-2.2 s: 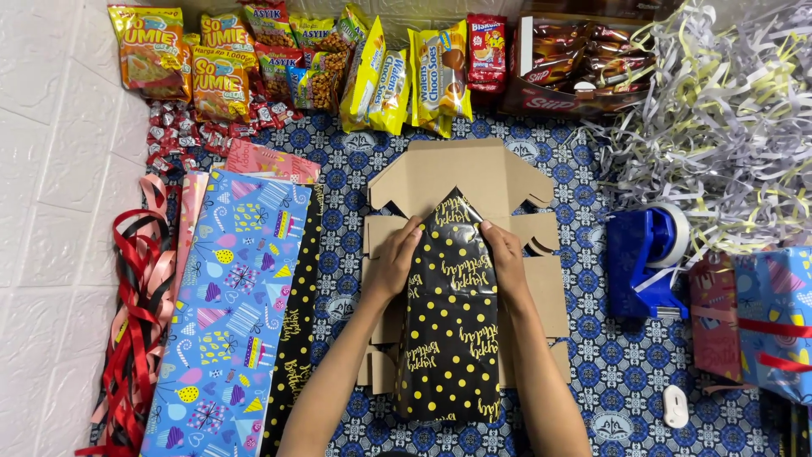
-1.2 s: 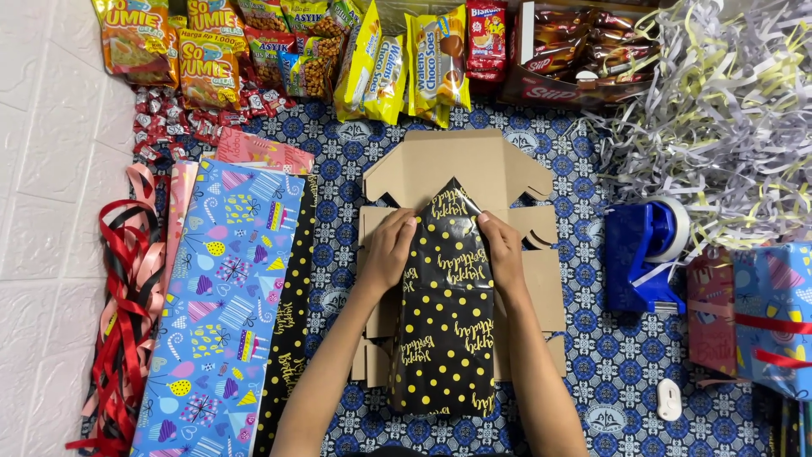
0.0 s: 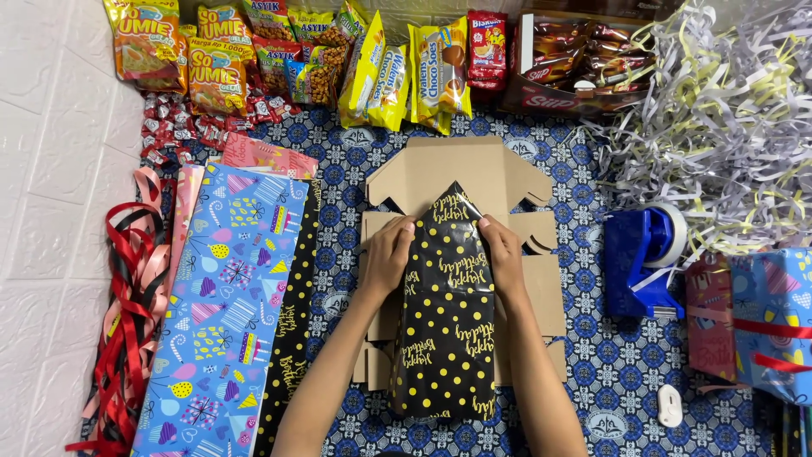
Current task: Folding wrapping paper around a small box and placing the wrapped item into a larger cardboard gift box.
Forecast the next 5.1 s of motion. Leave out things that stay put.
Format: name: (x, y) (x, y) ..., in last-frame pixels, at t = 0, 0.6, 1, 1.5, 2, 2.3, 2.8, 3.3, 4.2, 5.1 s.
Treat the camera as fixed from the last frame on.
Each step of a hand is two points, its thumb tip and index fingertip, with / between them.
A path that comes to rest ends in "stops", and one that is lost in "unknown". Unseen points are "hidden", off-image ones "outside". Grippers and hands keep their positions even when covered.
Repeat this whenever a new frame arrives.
right hand: (475, 220)/(476, 250) (475, 221)/(478, 251) (475, 221)/(477, 252) (475, 220)/(476, 252) (477, 221)/(476, 251) (483, 220)/(474, 240) (484, 222)/(472, 214) (482, 222)/(464, 216) (469, 225)/(449, 213) (451, 221)/(449, 218)

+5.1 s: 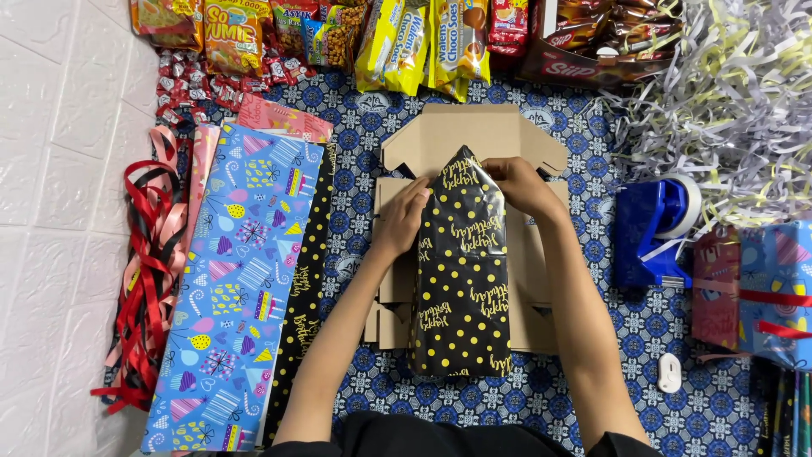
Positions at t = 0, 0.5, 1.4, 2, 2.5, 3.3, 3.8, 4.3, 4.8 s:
box wrapped in black and gold birthday paper: (462, 269) (465, 269) (467, 270) (465, 271) (465, 275) (467, 280) (469, 286) (469, 289) (468, 296)
left hand: (425, 190)/(436, 182) (426, 195)/(437, 187) (431, 191)/(441, 192) (433, 192)/(440, 189) (429, 194)/(445, 169) (432, 186)/(452, 195) (421, 193)/(439, 203) (429, 207)/(438, 206) (426, 210)/(438, 215)
right hand: (468, 185)/(466, 182) (461, 171)/(457, 173) (470, 183)/(470, 200) (490, 194)/(478, 212) (488, 192)/(491, 183) (486, 191)/(477, 200) (487, 190)/(491, 223) (489, 189)/(485, 216) (505, 192)/(479, 209)

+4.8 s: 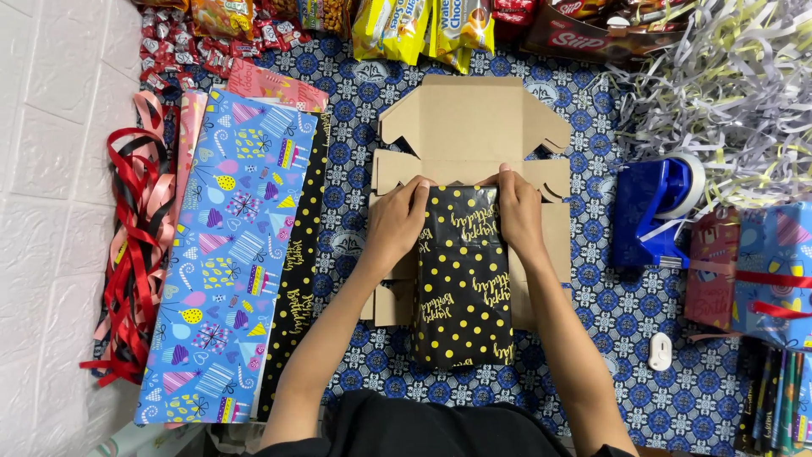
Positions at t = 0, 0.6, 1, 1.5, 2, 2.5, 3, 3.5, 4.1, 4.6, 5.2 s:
box wrapped in black and gold birthday paper: (464, 273) (456, 297) (460, 279) (486, 245) (488, 240) (489, 236) (489, 236) (487, 233) (495, 233) (503, 227) (503, 225)
left hand: (424, 184)/(436, 190) (415, 206)/(433, 208) (413, 217)/(437, 207) (452, 299)/(473, 241) (444, 287)/(468, 240) (442, 283)/(472, 234) (441, 281)/(468, 235) (442, 277)/(468, 233) (470, 266)/(502, 200) (470, 257)/(498, 193) (472, 252)/(498, 191)
right hand: (506, 167)/(478, 185) (518, 194)/(476, 211) (544, 199)/(483, 210) (555, 244)/(531, 234) (523, 236)/(528, 236) (512, 215)/(520, 198) (513, 218)/(517, 202) (514, 193)/(522, 187) (520, 196)/(511, 183) (726, 216)/(719, 197) (679, 247)/(671, 249)

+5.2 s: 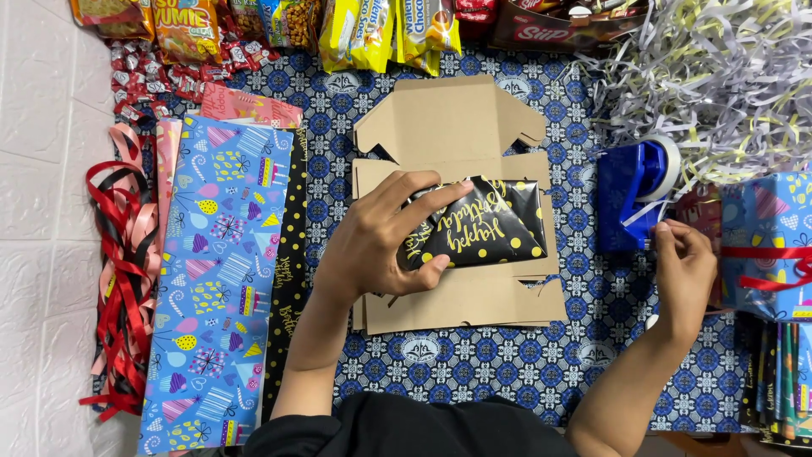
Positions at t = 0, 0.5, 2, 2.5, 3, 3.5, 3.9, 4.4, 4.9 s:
small piece of clear tape: hidden (652, 237) (620, 275) (506, 196) (482, 182) stops
right hand: (662, 226)/(656, 229) (655, 223)/(645, 229) (654, 281)/(648, 276) (518, 179)/(507, 174) (487, 174)/(479, 165) (487, 176)/(475, 165) (485, 178)/(485, 165) (483, 179)/(487, 169) (484, 179)/(477, 185)

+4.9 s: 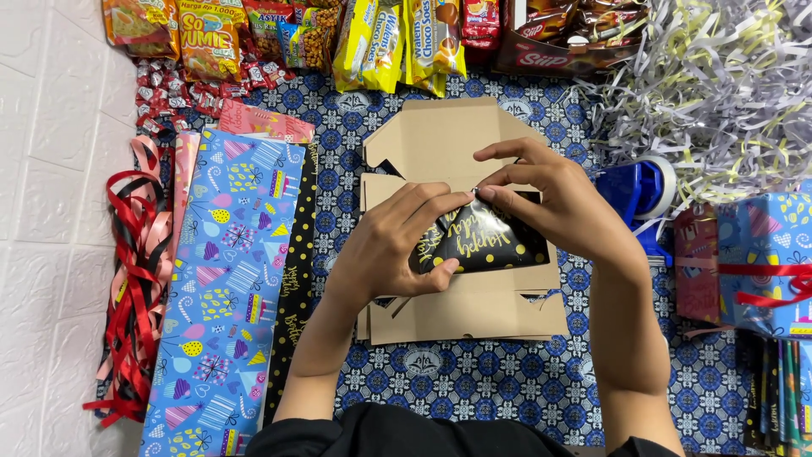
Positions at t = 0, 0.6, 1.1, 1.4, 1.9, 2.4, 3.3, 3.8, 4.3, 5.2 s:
box wrapped in black and gold birthday paper: (480, 231) (484, 231) (505, 151) (460, 210) (437, 237) (439, 243) (446, 241) stops
left hand: (456, 259)/(467, 199) (465, 271)/(447, 186) (419, 220)/(435, 190) (423, 204)/(435, 177) (360, 215)/(368, 208) (398, 253)/(383, 219) unknown
right hand: (486, 193)/(480, 198) (504, 295)/(500, 162) (590, 214)/(568, 186) (507, 269)/(492, 257) (569, 274)/(548, 265) (470, 240)/(467, 203) (554, 7)/(538, 27) (488, 120)/(472, 118) (455, 168)/(444, 155) (472, 143)/(468, 119)

